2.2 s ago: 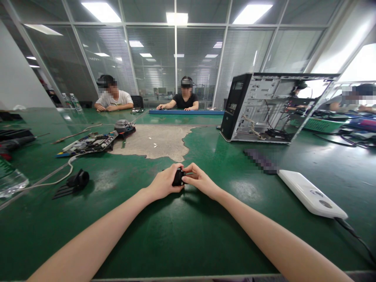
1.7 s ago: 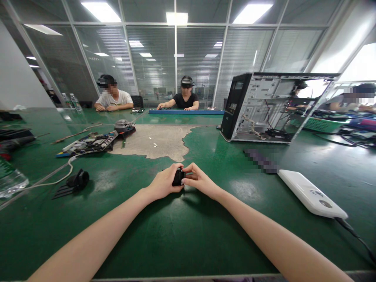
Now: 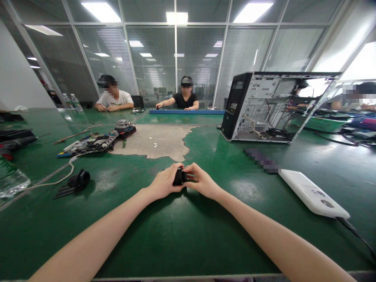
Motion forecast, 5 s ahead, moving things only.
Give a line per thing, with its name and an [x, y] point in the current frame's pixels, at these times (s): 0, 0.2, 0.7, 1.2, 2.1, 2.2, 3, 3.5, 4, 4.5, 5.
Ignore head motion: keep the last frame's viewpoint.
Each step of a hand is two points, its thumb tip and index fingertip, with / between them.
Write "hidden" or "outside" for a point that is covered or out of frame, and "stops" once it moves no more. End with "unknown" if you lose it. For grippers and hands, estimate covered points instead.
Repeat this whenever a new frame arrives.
right hand: [185, 185]/[187, 173] [188, 183]/[190, 171] [183, 182]/[186, 173] [184, 176]/[184, 171] [184, 179]/[185, 174] [184, 177]/[185, 173] [183, 176]/[185, 171] [184, 177]/[186, 173] [184, 179]/[185, 173] stops

